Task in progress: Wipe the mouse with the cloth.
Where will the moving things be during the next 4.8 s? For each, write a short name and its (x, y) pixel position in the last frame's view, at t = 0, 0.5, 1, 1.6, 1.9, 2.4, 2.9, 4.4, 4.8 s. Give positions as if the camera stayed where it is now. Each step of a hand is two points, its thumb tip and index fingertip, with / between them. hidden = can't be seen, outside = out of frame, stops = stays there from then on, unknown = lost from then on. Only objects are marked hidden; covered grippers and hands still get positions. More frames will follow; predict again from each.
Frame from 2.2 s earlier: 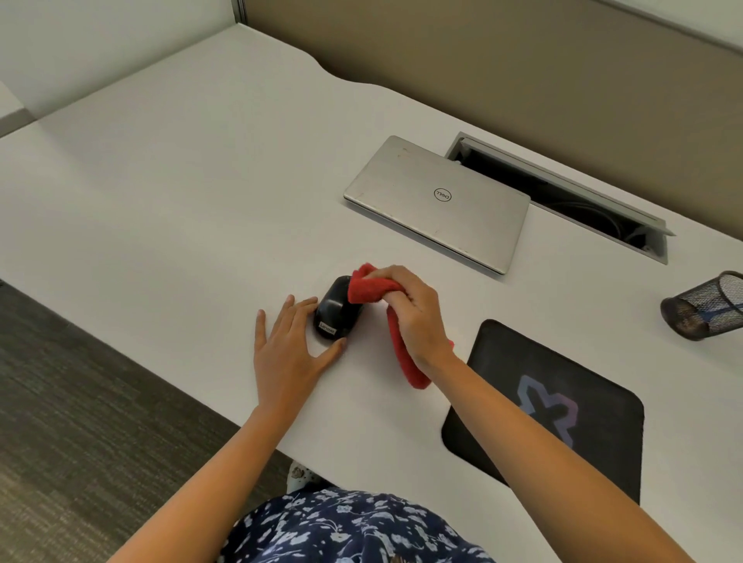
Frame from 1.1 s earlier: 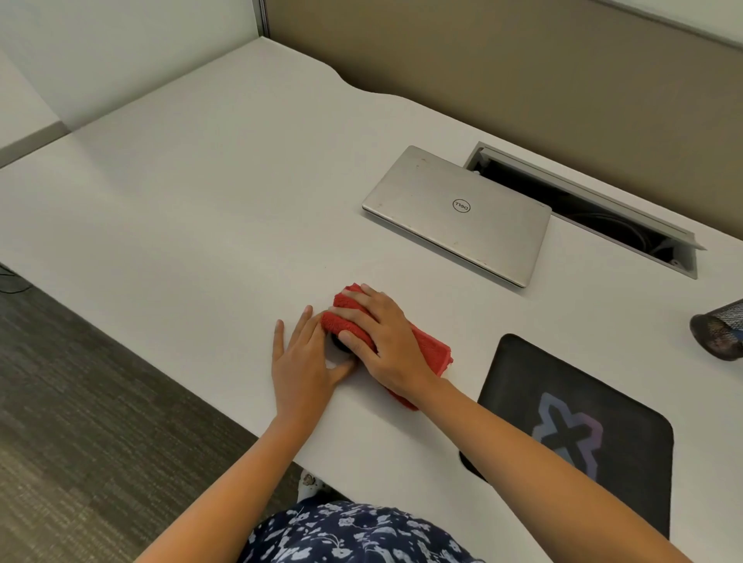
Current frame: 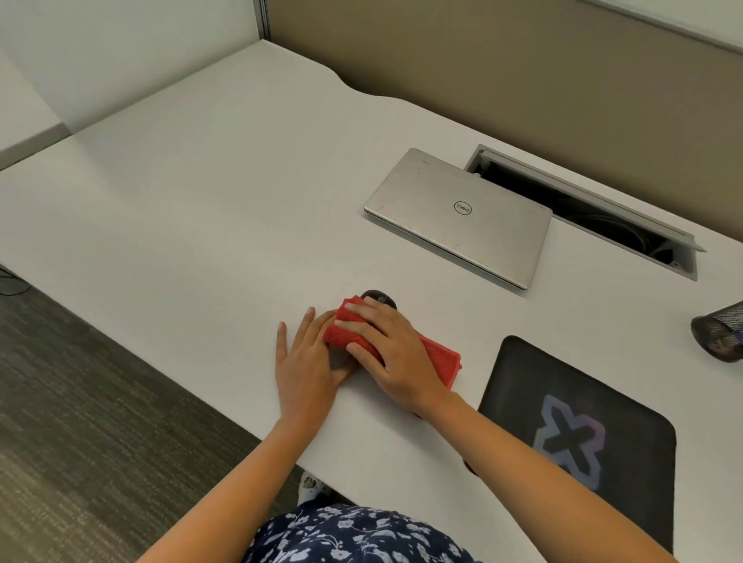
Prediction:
black computer mouse: (366, 313) (353, 330) (365, 311) (365, 313) (368, 315) (361, 326) (366, 320) stops
red cloth: (395, 347) (394, 342) (394, 348) (400, 365) (406, 340) (406, 337) (414, 322) (419, 362) (410, 332)
left hand: (353, 351)/(333, 316) (358, 344)/(334, 313) (348, 340)/(334, 316) (359, 352)/(337, 315) (380, 355)/(334, 308) (373, 337)/(344, 312) (377, 340)/(347, 314) (370, 341)/(347, 314) (377, 339)/(347, 314)
right hand: (352, 334)/(342, 313) (354, 327)/(341, 313) (351, 353)/(337, 352) (357, 356)/(342, 361) (406, 302)/(392, 287) (373, 328)/(352, 313) (378, 303)/(362, 289) (379, 352)/(367, 349) (379, 294)/(369, 286)

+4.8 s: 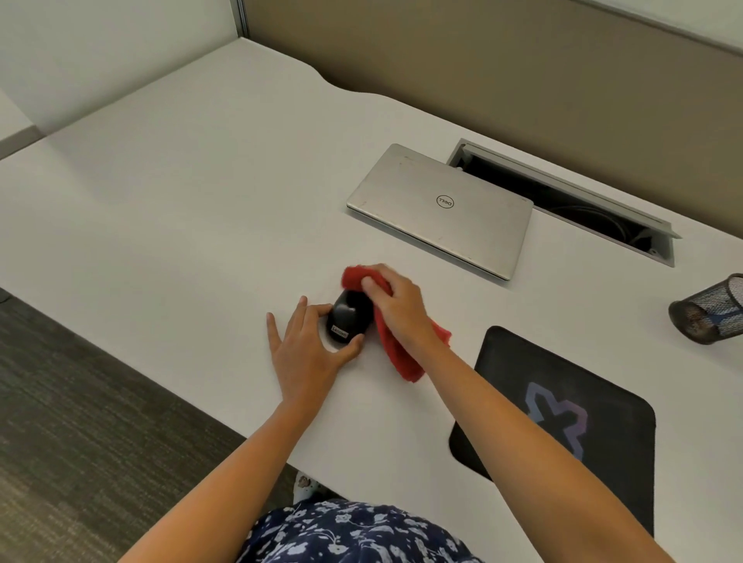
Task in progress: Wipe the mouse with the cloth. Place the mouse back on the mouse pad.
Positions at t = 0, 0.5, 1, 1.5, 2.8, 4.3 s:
black computer mouse: (349, 315) (344, 309) (325, 291) (293, 261) (344, 325) (344, 325)
red cloth: (394, 325) (419, 343) (409, 311) (348, 329) outside outside
left hand: (361, 333)/(331, 309) (353, 328)/(325, 310) (330, 300)/(302, 289) (292, 267)/(270, 262) (392, 394)/(377, 350) (499, 357)/(483, 320)
right hand: (362, 289)/(352, 281) (414, 296)/(405, 285) (387, 279)/(400, 254) (308, 307)/(293, 294) outside outside

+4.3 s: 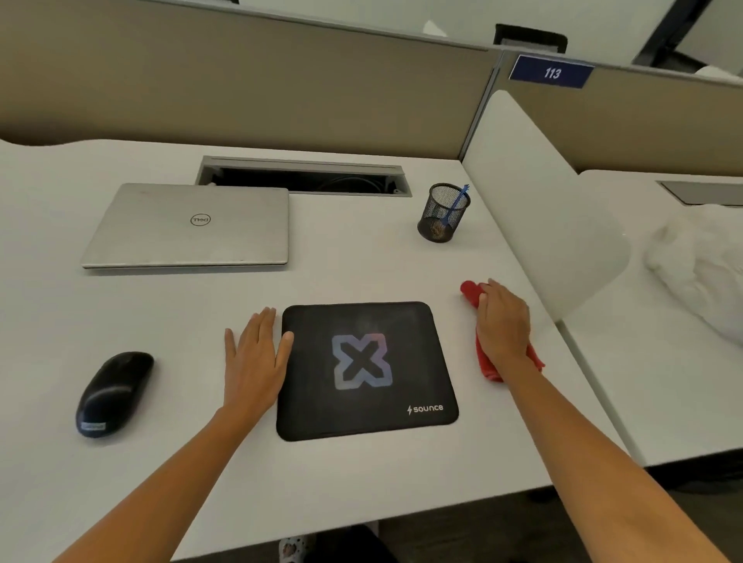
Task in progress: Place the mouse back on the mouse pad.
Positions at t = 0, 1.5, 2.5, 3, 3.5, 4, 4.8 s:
black computer mouse: (114, 392) (114, 392) (114, 392) (114, 392) (114, 392) (114, 392) (112, 377)
black mouse pad with X logo: (365, 366) (363, 363) (352, 329) stops
left hand: (288, 332)/(270, 309) (284, 351)/(278, 341) (278, 317)/(265, 315) (277, 320)/(260, 316) (225, 334)/(204, 310) (23, 415)/outside (21, 421)/outside
right hand: (487, 294)/(489, 286) (451, 350)/(452, 331) (429, 315)/(431, 307) (418, 314)/(426, 303) (329, 320)/(337, 299) (151, 381)/(134, 341) (93, 411)/(96, 360)

